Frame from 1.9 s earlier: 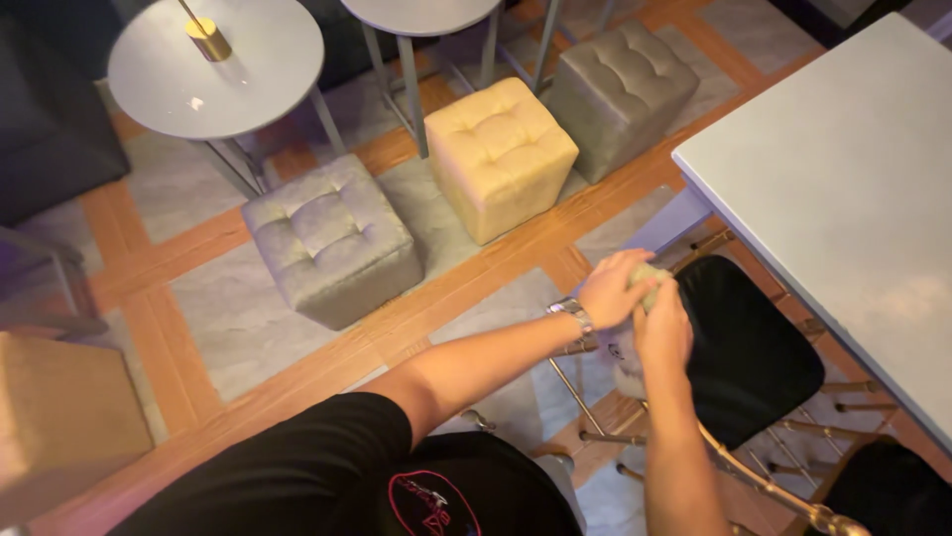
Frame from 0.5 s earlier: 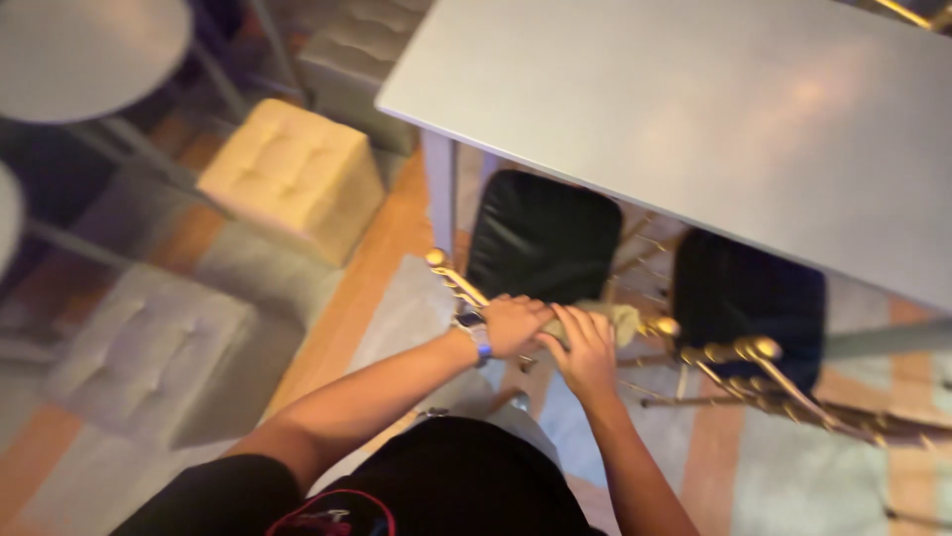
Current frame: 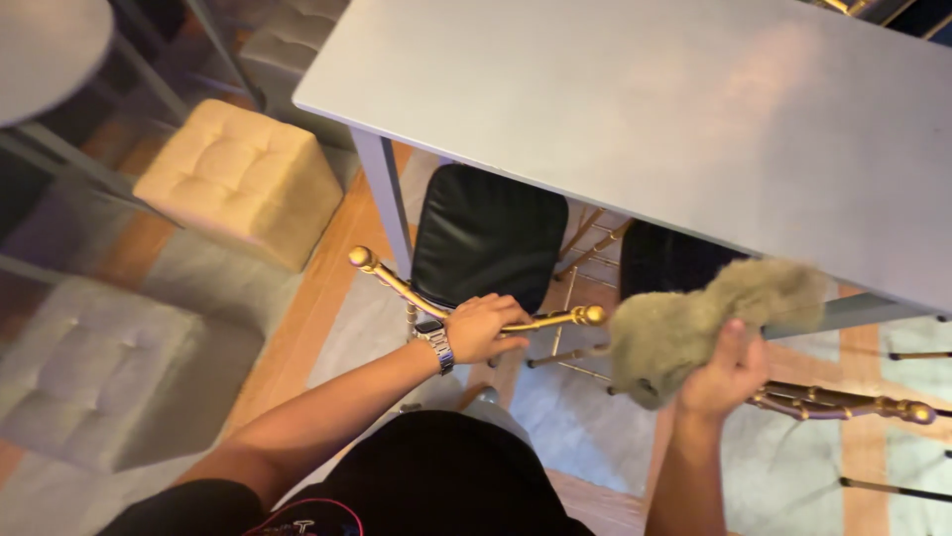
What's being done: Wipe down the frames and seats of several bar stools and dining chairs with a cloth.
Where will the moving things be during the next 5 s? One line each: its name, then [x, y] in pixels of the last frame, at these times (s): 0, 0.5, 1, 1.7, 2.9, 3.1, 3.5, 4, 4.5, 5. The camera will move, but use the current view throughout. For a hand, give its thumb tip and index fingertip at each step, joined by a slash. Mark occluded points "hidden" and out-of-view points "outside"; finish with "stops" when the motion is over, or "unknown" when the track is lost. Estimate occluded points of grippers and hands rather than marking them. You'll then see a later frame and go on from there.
beige cloth: [699, 325] [569, 282] [533, 316] [544, 308] [385, 248] [357, 271] [304, 267] [363, 338] [407, 308] [435, 212]
gold dining chair with black seat: [485, 261] [485, 261] [485, 261] [485, 261] [485, 261] [485, 261] [473, 255] [470, 307] [475, 313] [462, 306]
left hand: [525, 346]/[530, 318] [540, 349]/[549, 316] [556, 346]/[560, 312] [549, 348]/[559, 307] [410, 308]/[424, 282] [342, 268]/[351, 272] [279, 251]/[308, 252] [355, 301]/[376, 305] [408, 282]/[443, 301] [445, 221]/[446, 230]
right hand: [693, 311]/[690, 314] [576, 302]/[595, 284] [554, 327]/[544, 318] [552, 306]/[541, 296] [401, 286]/[392, 231] [397, 284]/[416, 260] [395, 305]/[429, 316] [394, 386]/[427, 398] [430, 398]/[438, 404] [407, 415]/[413, 400]

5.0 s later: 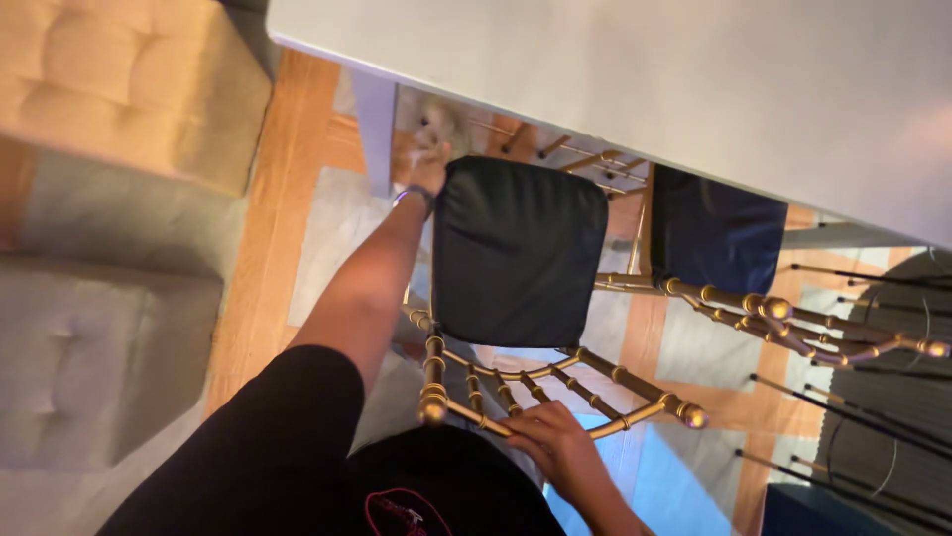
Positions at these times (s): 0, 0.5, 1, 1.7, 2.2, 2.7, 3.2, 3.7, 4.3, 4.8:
beige cloth: [433, 131] [386, 265] [418, 292] [472, 338] [459, 282] [523, 393] [657, 476] [807, 510] [943, 496] outside
gold dining chair with black seat: [518, 283] [516, 281] [518, 286] [537, 234] [546, 209] [547, 198] [547, 198] [547, 198] hidden hidden
left hand: [451, 146]/[444, 151] [368, 233]/[370, 263] [438, 354]/[441, 355] [433, 280]/[436, 289] [449, 224]/[465, 239] [544, 359]/[532, 376] [641, 471]/[640, 439] [857, 518]/[828, 518] outside outside
right hand: [510, 444]/[509, 423] [654, 390]/[641, 380] [700, 381]/[682, 403] [734, 302]/[727, 330] [731, 271]/[716, 281] [597, 393]/[612, 374] [671, 495]/[666, 469] [850, 512]/[833, 491] outside/[944, 501] outside

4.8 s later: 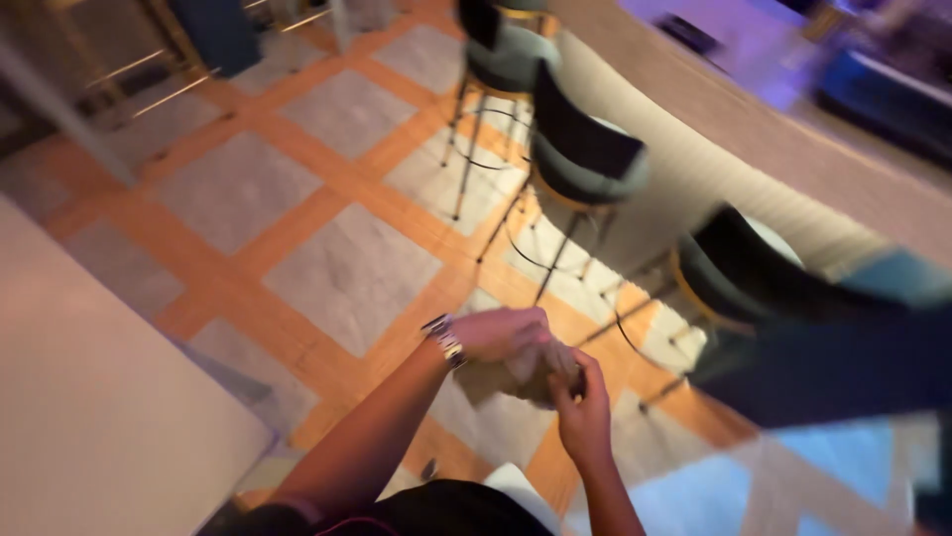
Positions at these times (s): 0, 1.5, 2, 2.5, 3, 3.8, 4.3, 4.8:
beige cloth: [521, 372] [330, 14] outside outside outside outside outside outside
left hand: [546, 340]/[535, 338] outside outside outside outside outside outside outside
right hand: [553, 378]/[564, 353] [335, 39]/[329, 32] outside outside outside outside outside outside

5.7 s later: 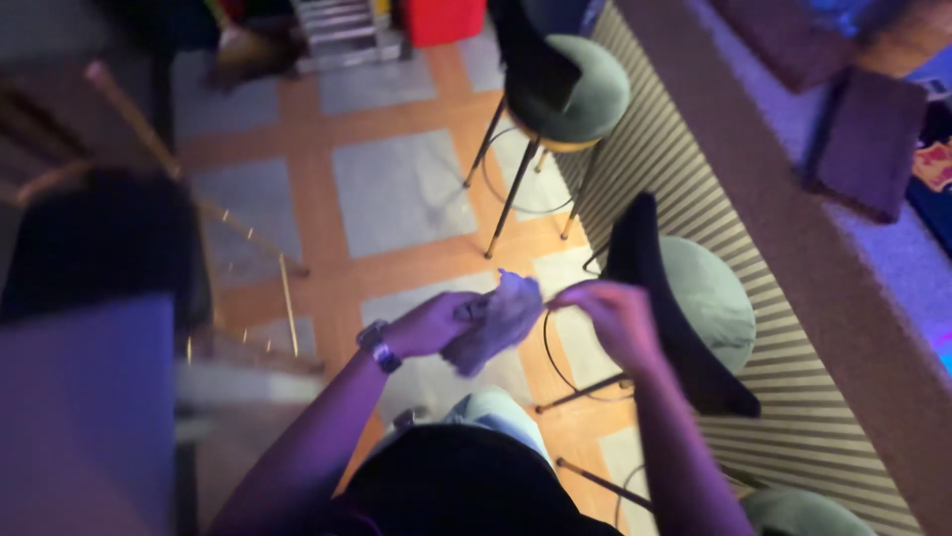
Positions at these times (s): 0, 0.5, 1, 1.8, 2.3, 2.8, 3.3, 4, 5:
beige cloth: [495, 322] [478, 153] [572, 52] hidden hidden hidden hidden hidden hidden
dark brown cloth: [867, 144] [867, 144] [837, 192] [526, 256] [521, 387] [484, 512] outside outside outside
left hand: [483, 318]/[494, 316] [487, 113]/[505, 125] [582, 30]/[600, 40] unknown

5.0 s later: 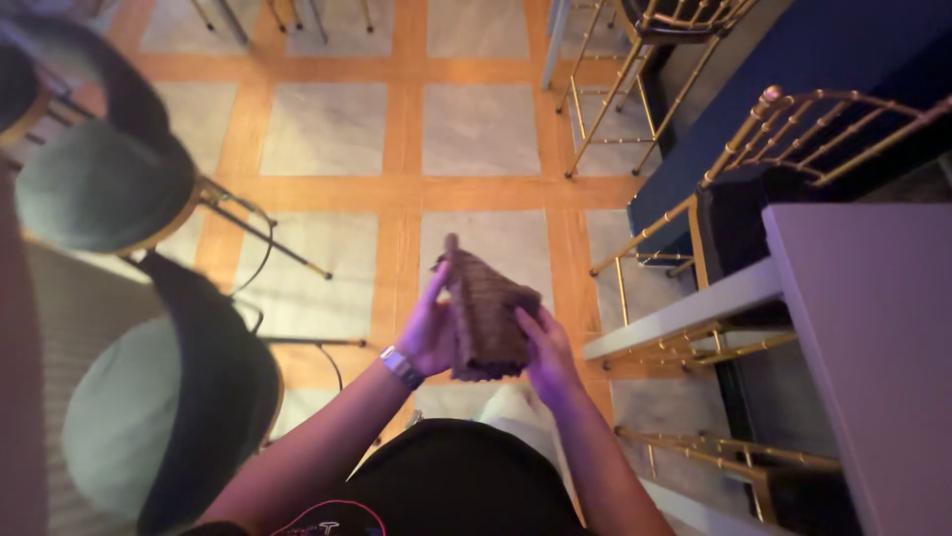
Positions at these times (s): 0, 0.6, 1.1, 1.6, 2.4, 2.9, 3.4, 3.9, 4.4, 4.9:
dark brown cloth: [486, 316] [592, 147] [670, 89] [743, 97] [773, 133] [760, 80] [703, 106] [731, 129] [743, 103] [695, 154]
left hand: [441, 265]/[500, 282] [594, 108]/[609, 134] [696, 67]/[694, 84] [771, 66]/[768, 95] [796, 123]/[767, 143] [769, 73]/[758, 96] [798, 96]/[788, 103] [818, 108]/[812, 111] [845, 87]/[831, 105] [822, 121]/[804, 123]
right hand: [520, 313]/[513, 296] [638, 153]/[639, 143] [725, 126]/[735, 128] [761, 105]/[760, 115] [752, 118]/[747, 126] [764, 71]/[786, 82] [695, 89]/[713, 110] [724, 126]/[729, 138] [780, 106]/[761, 119] [704, 175]/[719, 175]

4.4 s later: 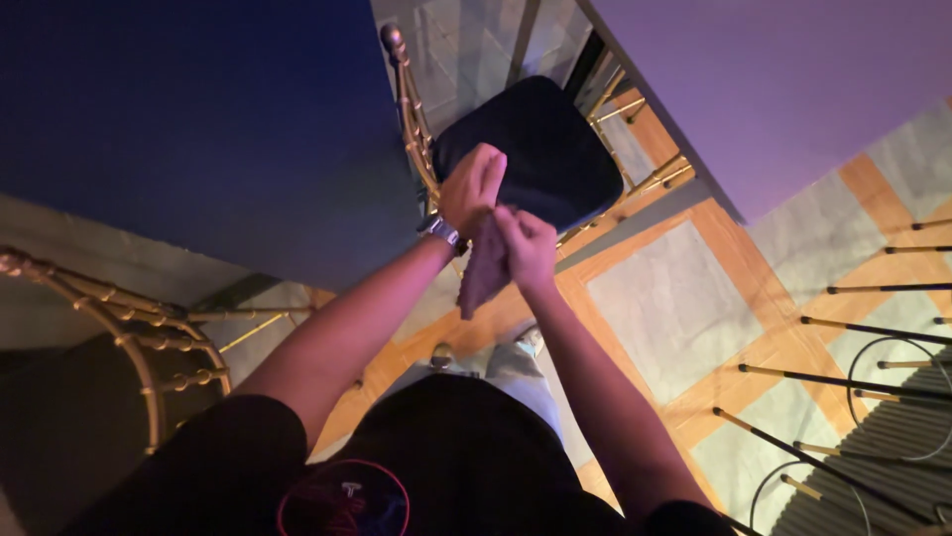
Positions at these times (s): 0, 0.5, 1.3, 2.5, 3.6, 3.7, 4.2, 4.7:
dark brown cloth: [488, 261] [533, 284] [565, 253] [605, 206] [518, 323] [533, 329] [625, 374] [736, 447]
left hand: [499, 157]/[497, 164] [524, 169]/[503, 184] [528, 193]/[506, 197] [521, 191]/[502, 194] [523, 185]/[501, 198] [519, 181]/[494, 203] [632, 88]/[654, 85] outside
right hand: [494, 218]/[502, 232] [581, 269]/[550, 250] [614, 218]/[583, 199] [619, 188]/[632, 190] [534, 290]/[522, 295] [551, 298]/[537, 301] [662, 349]/[635, 345] [792, 442]/[759, 430]

